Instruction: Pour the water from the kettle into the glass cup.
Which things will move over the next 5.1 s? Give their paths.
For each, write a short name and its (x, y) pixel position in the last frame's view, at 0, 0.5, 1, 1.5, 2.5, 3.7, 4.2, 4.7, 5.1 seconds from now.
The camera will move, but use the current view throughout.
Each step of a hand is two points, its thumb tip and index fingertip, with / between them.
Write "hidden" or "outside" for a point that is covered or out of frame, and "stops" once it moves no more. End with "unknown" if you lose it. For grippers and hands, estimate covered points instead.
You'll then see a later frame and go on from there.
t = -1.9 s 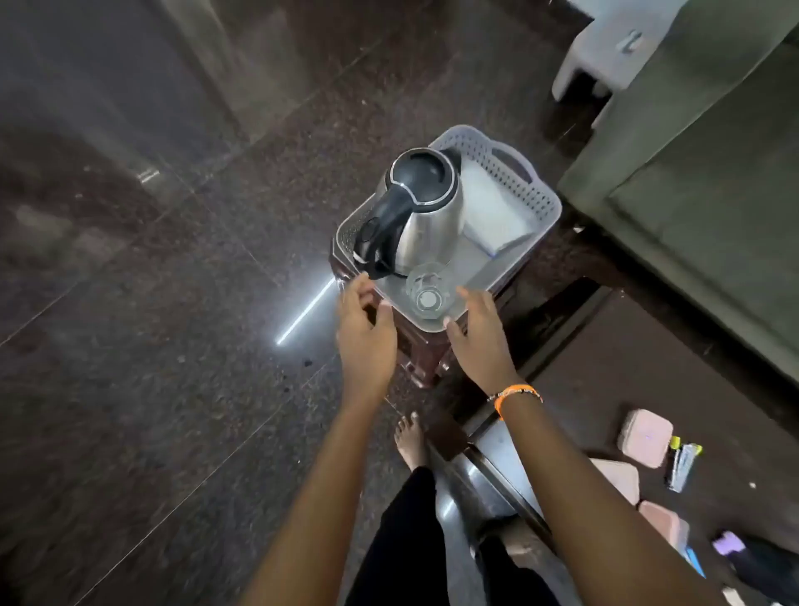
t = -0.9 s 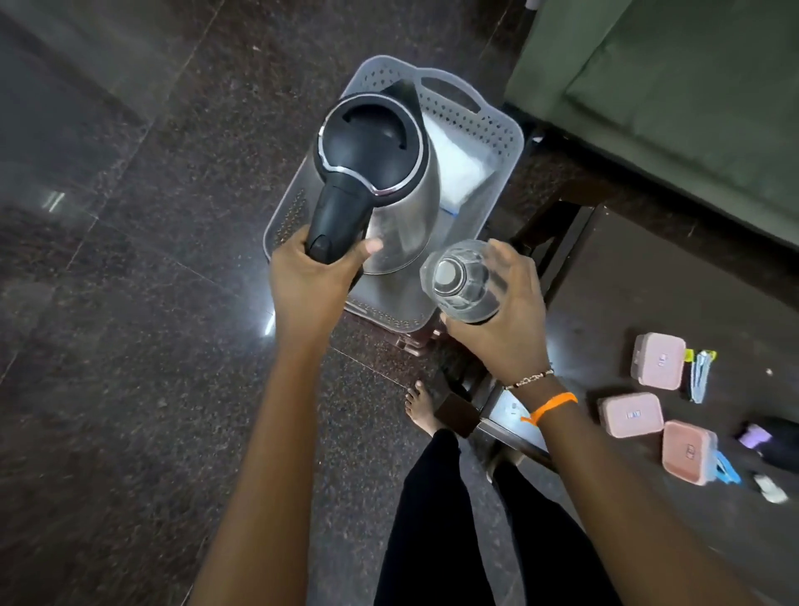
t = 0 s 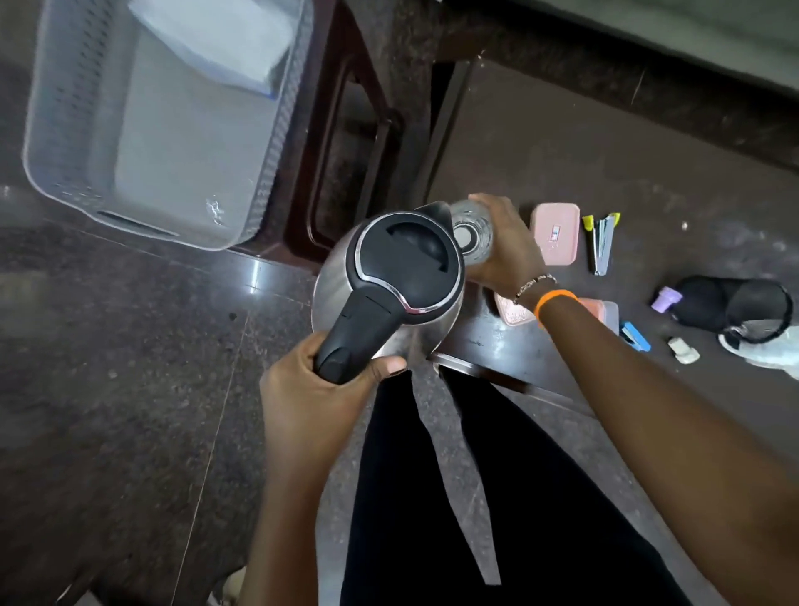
steel kettle with black lid: (390, 287) (430, 297) (463, 280) (474, 267) (473, 274) (476, 277) (474, 279) (477, 284) (481, 283)
left hand: (407, 362)/(353, 355) (411, 346)/(385, 375) (442, 315)/(400, 364) (465, 300)/(415, 348) (468, 298)/(407, 347) (477, 296)/(412, 341) (478, 292)/(415, 340) (479, 295)/(415, 344) (477, 289)/(419, 341)
right hand: (454, 268)/(469, 203) (467, 274)/(471, 202) (463, 269)/(471, 202) (462, 266)/(472, 201) (478, 269)/(489, 210) (483, 260)/(494, 210) stops

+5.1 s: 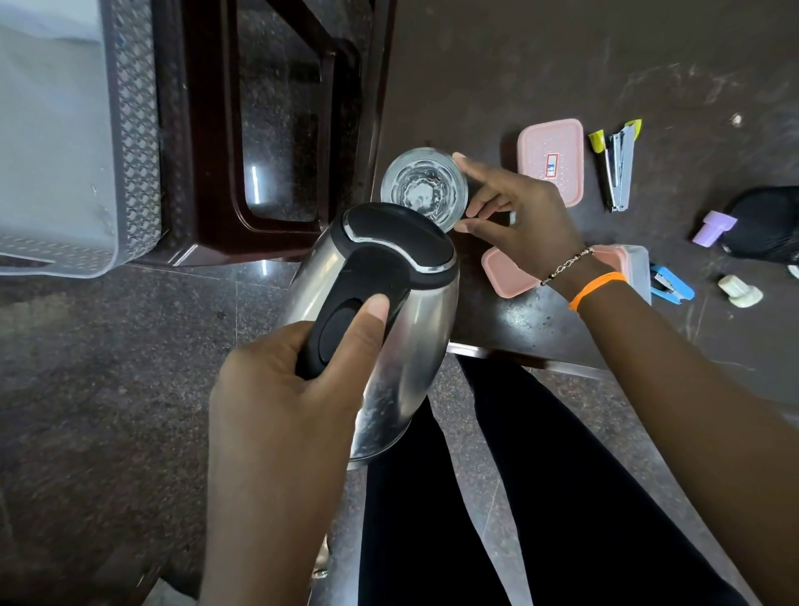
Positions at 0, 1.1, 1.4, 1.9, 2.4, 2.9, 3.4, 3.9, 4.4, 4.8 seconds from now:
steel kettle with black lid: (372, 322) (380, 321) (383, 324) (385, 322) (383, 323) (385, 320) (385, 318) (391, 312) (377, 293) (288, 270)
left hand: (395, 311)/(345, 382) (391, 302)/(338, 384) (404, 307)/(343, 386) (406, 307)/(353, 387) (395, 304)/(354, 387) (409, 292)/(367, 376) (396, 302)/(361, 381) (388, 309)/(354, 390) (297, 381)/(283, 424) outside/(31, 569)
right hand: (454, 224)/(457, 153) (453, 223)/(456, 148) (454, 224)/(455, 150) (456, 223)/(455, 151) (456, 222)/(455, 152) (456, 222)/(457, 150) (454, 223)/(455, 154) (456, 223)/(455, 154) (459, 220)/(452, 157) (304, 257)/(246, 246)

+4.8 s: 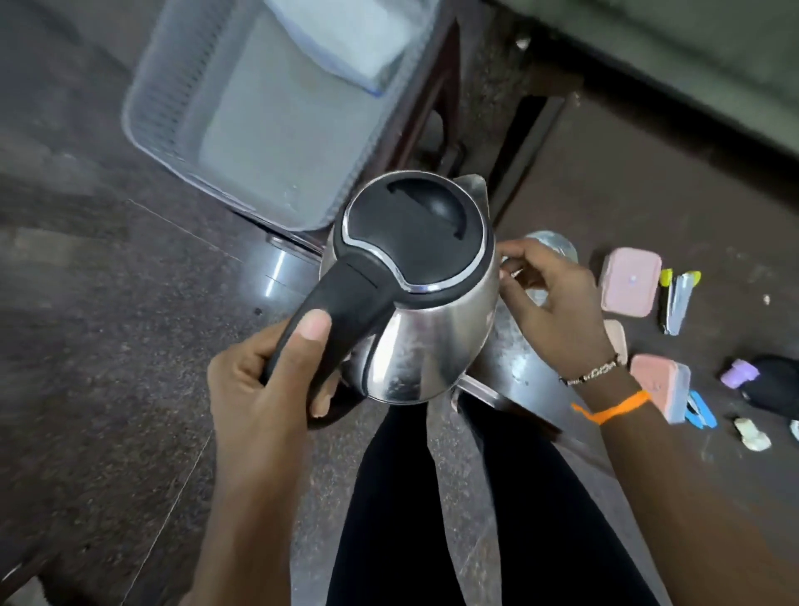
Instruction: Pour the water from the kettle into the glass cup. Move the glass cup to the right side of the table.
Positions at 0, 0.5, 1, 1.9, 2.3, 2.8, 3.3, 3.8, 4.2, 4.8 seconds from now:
steel kettle with black lid: (406, 287) (271, 43) (275, 52) (244, 100) stops
clear drinking glass: (547, 254) (547, 254) (547, 254) (547, 254) (547, 254) (580, 280) outside outside (789, 295) (797, 298)
left hand: (314, 317)/(316, 396) outside (51, 26)/(75, 89) (271, 175)/(268, 150) (469, 286)/(490, 281) (517, 306)/(540, 300) (693, 334)/(736, 335) (723, 314)/(749, 307) (730, 309)/(762, 304) (626, 295)/(663, 288)
right hand: (499, 272)/(484, 249) (368, 147)/(346, 123) (350, 146)/(365, 124) (405, 191)/(398, 176) (505, 306)/(585, 261) (553, 298)/(599, 260) (754, 327)/outside (761, 302)/outside (745, 307)/outside (686, 292)/(677, 280)

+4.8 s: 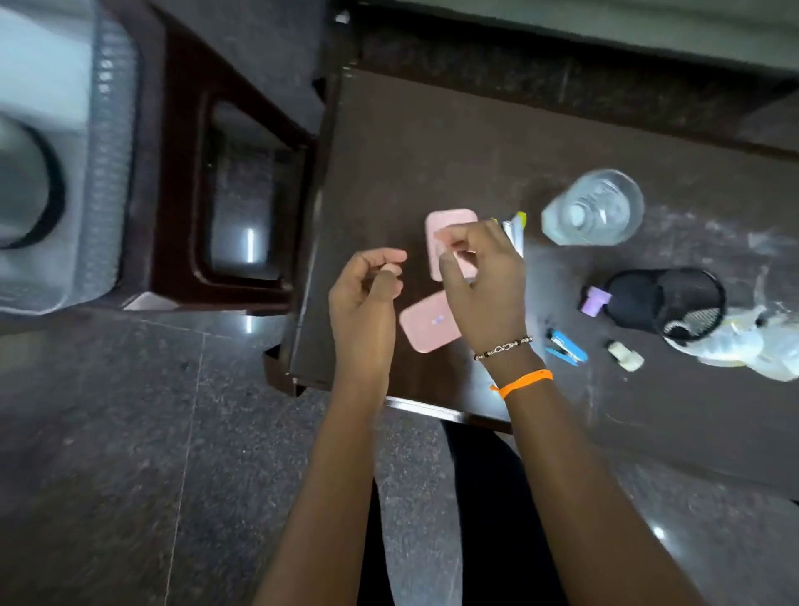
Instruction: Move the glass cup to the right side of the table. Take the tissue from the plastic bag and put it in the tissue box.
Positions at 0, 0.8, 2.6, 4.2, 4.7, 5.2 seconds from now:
plastic bag with blue zip: (44, 62) (13, 54) (533, 272) (603, 328) (576, 317) (537, 334)
left hand: (389, 273)/(407, 258) (4, 215)/outside (488, 322)/(497, 340) (486, 282)/(515, 279) (472, 281)/(492, 296) (463, 323)/(437, 292)
right hand: (449, 250)/(439, 240) (63, 122)/(41, 77) (550, 306)/(575, 266) unknown

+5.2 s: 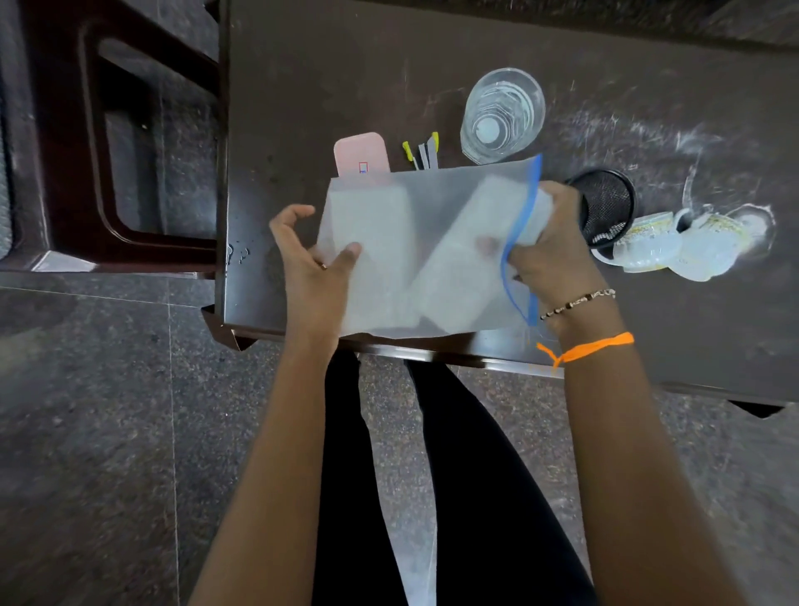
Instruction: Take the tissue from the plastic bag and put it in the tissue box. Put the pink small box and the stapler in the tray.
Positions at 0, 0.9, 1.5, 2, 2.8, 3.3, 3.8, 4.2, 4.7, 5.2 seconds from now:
plastic bag with blue zip: (431, 250) (455, 243) (484, 249) (488, 257) (488, 258) (432, 234) (377, 304) (344, 273) (274, 216) (291, 173)
folded white tissue: (477, 250) (482, 221) (617, 203) (583, 203) (582, 135) stops
black mesh holder: (599, 209) (599, 209) (599, 209) (599, 209) (585, 132) (577, 135) stops
small pink box: (362, 159) (362, 159) (362, 159) (362, 159) (362, 159) (362, 159) (362, 159) (362, 159) (362, 159) (338, 193)
left hand: (354, 246)/(316, 213) (446, 233)/(456, 226) (470, 240)/(480, 226) (475, 253)/(486, 236) (466, 251)/(460, 201) (412, 248)/(375, 194) (322, 298)/(307, 220) (279, 282)/(270, 277) (223, 243)/(219, 240) (300, 192)/(307, 181)
right hand: (473, 236)/(516, 191) (480, 234)/(555, 195) (635, 214)/(647, 208) (597, 217)/(607, 201) (604, 159)/(607, 155) (553, 243)/(530, 249) (412, 290)/(424, 225) (378, 241)/(385, 242) (341, 196)/(389, 137) (319, 225)/(361, 185)

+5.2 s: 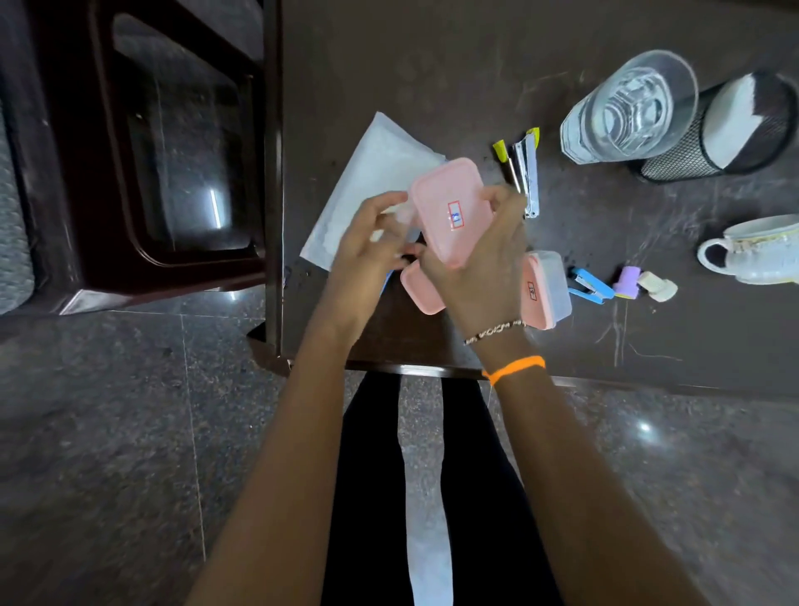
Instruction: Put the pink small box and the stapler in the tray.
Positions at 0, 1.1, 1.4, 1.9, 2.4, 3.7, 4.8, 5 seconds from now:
small pink box: (452, 212) (66, 326) outside outside outside hidden outside hidden
small pink box: (422, 289) (210, 215) outside outside outside stops
small clear box with pink lid: (546, 289) (546, 289) (546, 289) (546, 289) (546, 289) (532, 292) outside outside
small blue stapler: (589, 285) (589, 285) (589, 285) (589, 285) (589, 285) (562, 266) outside outside
left hand: (406, 213)/(404, 195) (43, 359)/(2, 355) outside outside outside (547, 323)/(519, 290) outside outside
right hand: (421, 249)/(474, 199) (236, 205)/(241, 193) outside outside outside (568, 280)/(570, 253) outside outside

